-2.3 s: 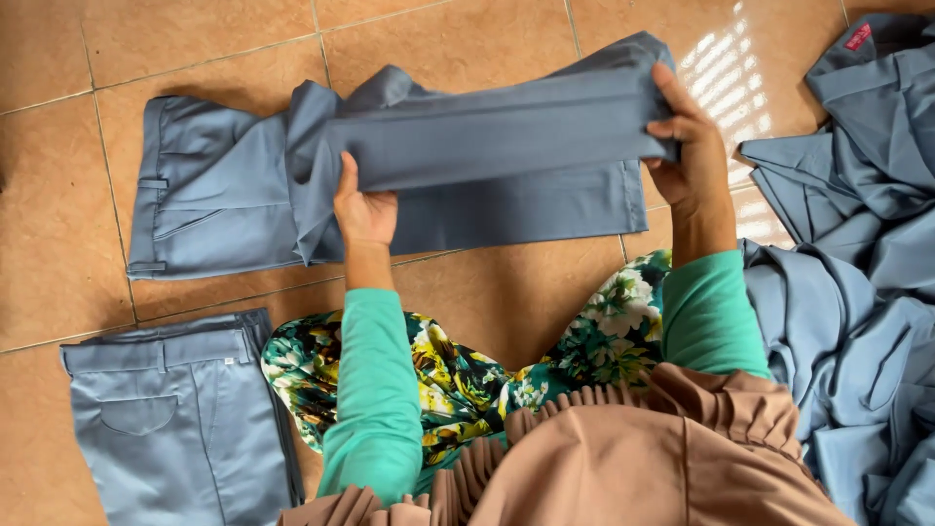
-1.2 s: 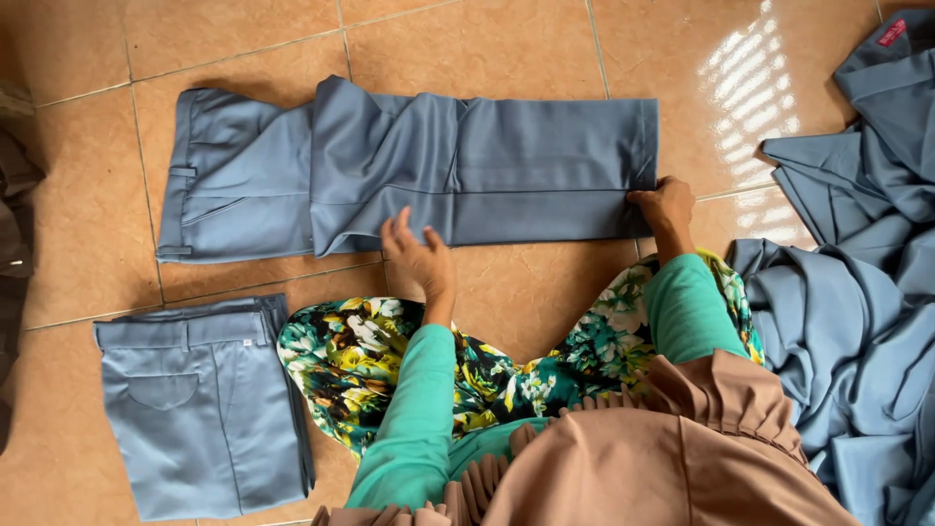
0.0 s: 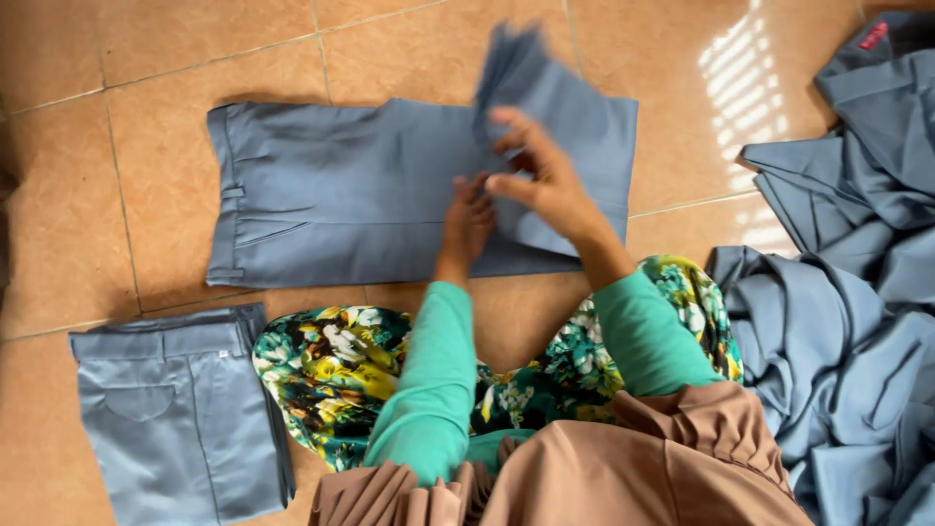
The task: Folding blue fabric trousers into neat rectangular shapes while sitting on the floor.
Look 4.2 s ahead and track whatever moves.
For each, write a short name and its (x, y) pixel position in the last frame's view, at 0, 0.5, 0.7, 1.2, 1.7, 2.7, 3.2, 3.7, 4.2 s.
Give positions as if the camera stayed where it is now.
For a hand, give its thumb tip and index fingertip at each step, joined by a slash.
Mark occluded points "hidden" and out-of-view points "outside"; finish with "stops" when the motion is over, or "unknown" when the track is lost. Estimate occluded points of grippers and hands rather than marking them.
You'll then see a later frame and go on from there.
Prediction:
blue trousers: (424, 190) (399, 194) (397, 194) (444, 192) (426, 209) (478, 192) (478, 207) (422, 239) (435, 214)
left hand: (457, 182)/(484, 174) (430, 229)/(413, 217) (417, 241)/(398, 213) (469, 251)/(469, 222) (533, 279)/(530, 281) (410, 240)/(403, 235) (438, 267)/(404, 264) (388, 286)/(387, 274) (478, 208)/(481, 203)
right hand: (487, 185)/(500, 113) (597, 201)/(616, 177) (593, 207)/(615, 186) (601, 173)/(598, 125) (403, 186)/(414, 145) (544, 250)/(540, 212) (519, 273)/(529, 224) (521, 293)/(496, 252) (506, 273)/(505, 265)

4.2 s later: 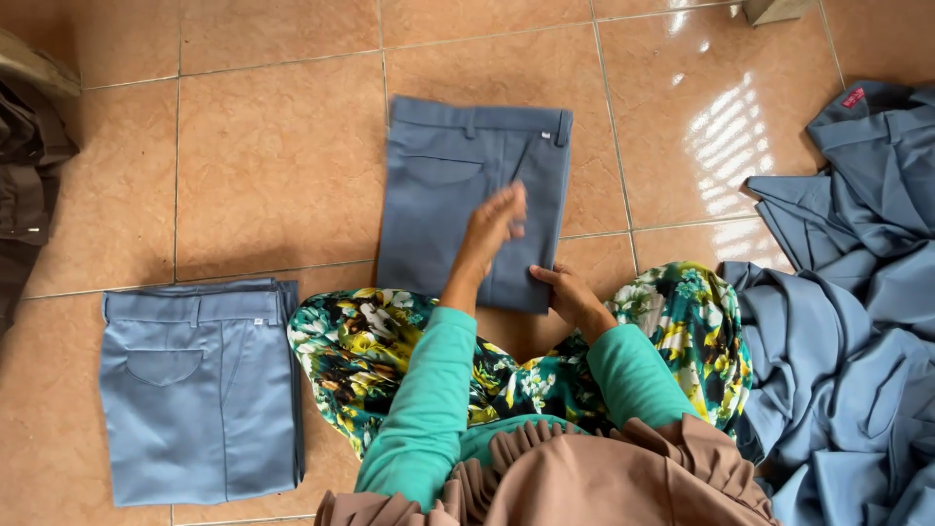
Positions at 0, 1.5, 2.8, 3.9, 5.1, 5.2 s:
blue trousers: (472, 202) (489, 212) (216, 387) (211, 377) stops
left hand: (519, 192)/(520, 191) (410, 312)/(415, 297) (254, 477)/(219, 501) (263, 340)/(223, 341) (526, 219)/(509, 194) (565, 213)/(550, 188)
right hand: (531, 267)/(529, 262) (556, 116)/(552, 96) (270, 335)/(281, 274) (277, 331)/(252, 301) (545, 223)/(560, 188) (581, 220)/(599, 187)

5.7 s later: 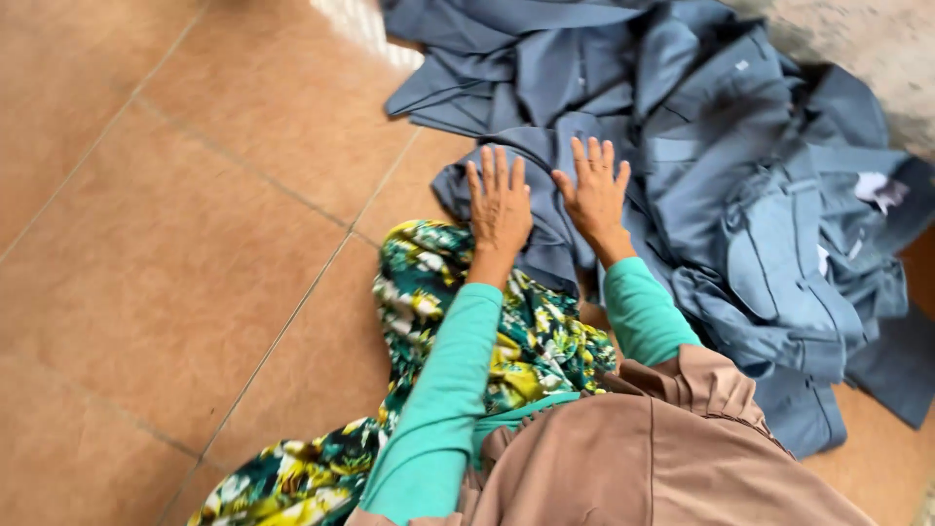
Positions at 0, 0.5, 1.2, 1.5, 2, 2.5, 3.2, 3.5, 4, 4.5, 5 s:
blue trousers: (796, 241) (796, 241) (737, 205) (706, 207) (714, 190) (650, 172) (641, 175) (637, 172) (556, 146) (425, 177) (364, 213)
left hand: (525, 189)/(517, 158) (647, 245)/(646, 217) (540, 196)/(528, 190) (467, 159)/(457, 127) (532, 251)/(536, 246) (410, 227)/(414, 221) (440, 217)/(417, 192) (393, 183)/(396, 160) (282, 271)/(292, 255) (161, 434)/(152, 447) (211, 408)/(241, 409)
right hand: (554, 175)/(575, 140) (743, 246)/(787, 219) (580, 152)/(573, 134) (746, 171)/(759, 151) (672, 136)/(676, 109) (490, 182)/(464, 178) (444, 252)/(459, 248) (503, 229)/(506, 231) (430, 216)/(429, 210) (303, 322)/(300, 319) (303, 375)/(301, 373)

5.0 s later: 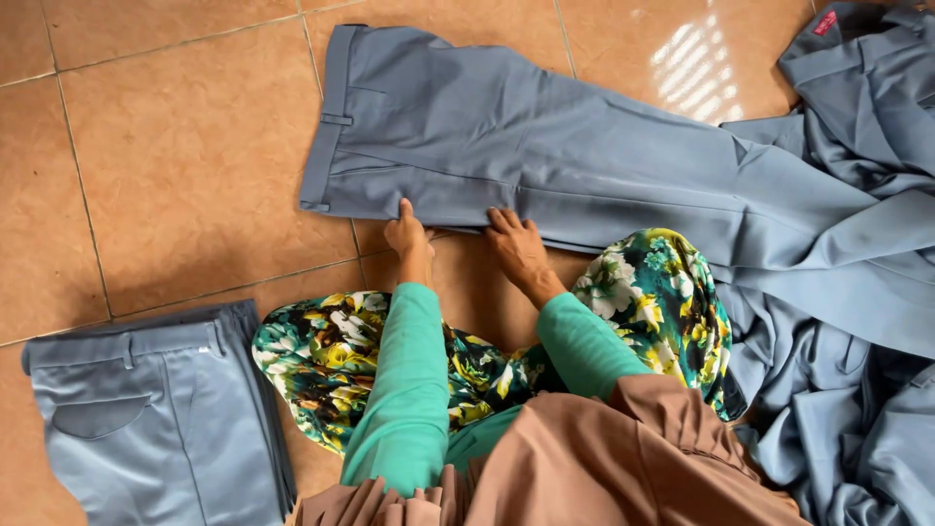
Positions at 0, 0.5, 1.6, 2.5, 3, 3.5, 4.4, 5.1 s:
blue trousers: (636, 168) (504, 175) (372, 163) (366, 180) (364, 172) (368, 169) (403, 173) (356, 174)
left hand: (401, 197)/(406, 216) (326, 266)/(299, 259) (369, 216)/(379, 223) (449, 198)/(451, 219) (419, 183)/(437, 191) (486, 231)/(498, 253) (567, 209)/(570, 202) (394, 216)/(369, 206)
right hand: (491, 237)/(489, 234) (426, 247)/(419, 242) (505, 219)/(495, 217) (646, 205)/(651, 200) (641, 159)/(659, 154) (696, 158)/(705, 163) (666, 92)/outside (552, 190)/(563, 157)

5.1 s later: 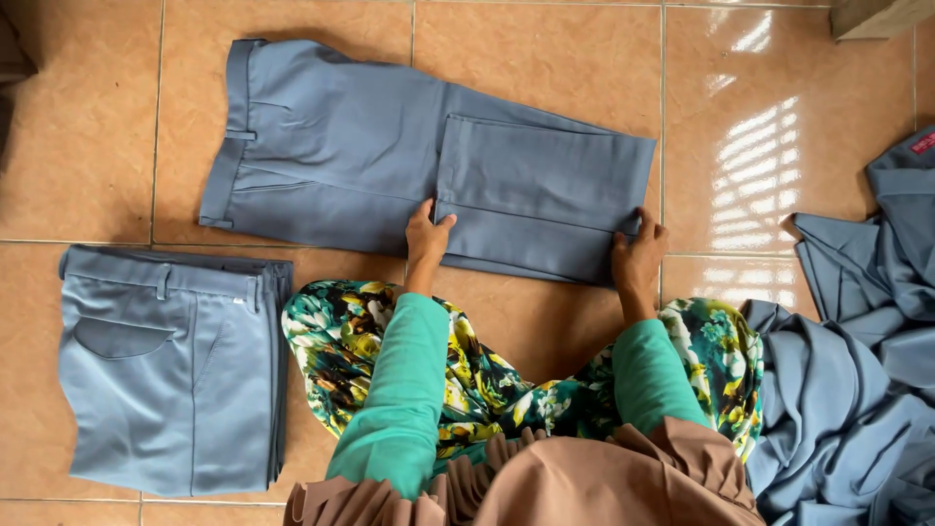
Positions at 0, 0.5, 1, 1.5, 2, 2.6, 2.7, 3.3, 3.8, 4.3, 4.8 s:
blue trousers: (431, 168) (437, 181) (445, 193) (446, 194) (454, 184) (504, 219) (494, 215) (497, 216) (531, 214) stops
left hand: (454, 218)/(431, 202) (525, 232)/(528, 203) (546, 189)/(546, 158) (495, 185)/(484, 155) (489, 253)/(474, 222) (568, 324)/(544, 289) (563, 316)/(548, 314) (534, 325)/(539, 322) (456, 267)/(449, 257) (506, 259)/(498, 227) (501, 257)/(489, 227)
right hand: (619, 235)/(640, 207) (575, 217)/(584, 194) (605, 192)/(631, 168) (663, 182)/(681, 171) (637, 251)/(649, 249) (624, 183)/(634, 165) (529, 187)/(539, 156) (557, 276)/(542, 239) (592, 270)/(585, 226) (508, 263)/(507, 235) (565, 230)/(585, 204)

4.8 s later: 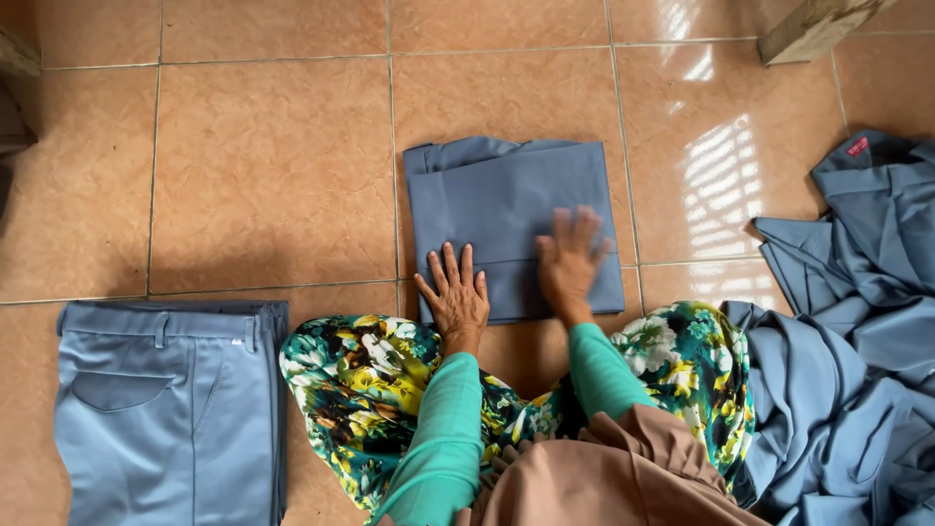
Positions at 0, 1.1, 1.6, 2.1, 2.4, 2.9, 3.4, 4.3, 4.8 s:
blue trousers: (511, 229) (522, 237) (495, 257) (488, 243) (503, 241) (516, 237) (516, 232) (513, 232) (510, 223)
left hand: (481, 274)/(467, 246) (452, 275)/(415, 271) (441, 292)/(442, 284) (550, 249)/(524, 212) (511, 301)/(508, 280) (430, 278)/(419, 271) (419, 296)/(413, 296) (424, 247)/(415, 257) (433, 196)/(414, 186)
right hand: (541, 242)/(557, 215) (512, 333)/(535, 274) (564, 328)/(538, 281) (557, 303)/(560, 287) (567, 296)/(577, 278) (588, 307)/(602, 290) (590, 327)/(602, 308) (598, 285)/(613, 268) (594, 220)/(612, 196)

